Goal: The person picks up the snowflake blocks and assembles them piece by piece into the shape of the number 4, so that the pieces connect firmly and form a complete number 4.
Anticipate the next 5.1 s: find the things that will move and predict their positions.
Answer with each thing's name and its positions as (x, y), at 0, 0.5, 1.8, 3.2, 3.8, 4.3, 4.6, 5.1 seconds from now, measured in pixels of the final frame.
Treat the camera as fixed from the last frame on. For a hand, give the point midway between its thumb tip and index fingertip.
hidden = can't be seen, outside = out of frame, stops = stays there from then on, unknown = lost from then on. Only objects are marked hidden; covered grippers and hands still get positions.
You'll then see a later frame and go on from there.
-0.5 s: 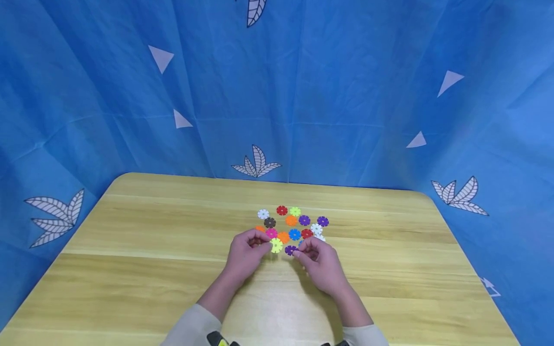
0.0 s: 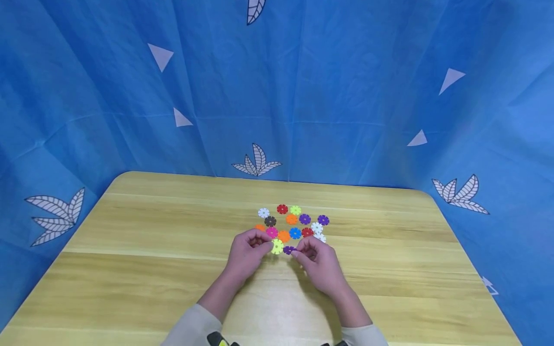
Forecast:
right hand: (296, 252) (294, 252) (291, 251) (299, 243) (305, 245) stops

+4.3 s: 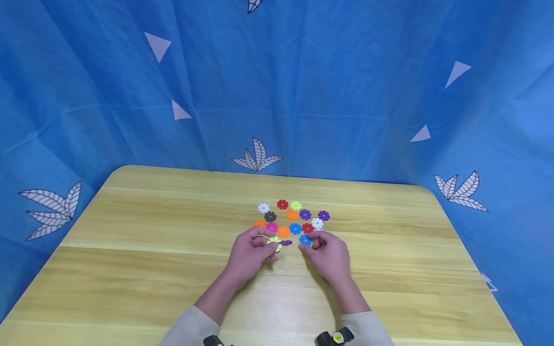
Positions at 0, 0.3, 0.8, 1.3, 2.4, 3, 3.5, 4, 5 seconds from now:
blue snowflake block: (306, 239) (305, 239) (306, 241) (307, 245) (304, 246) (299, 245) (296, 247) stops

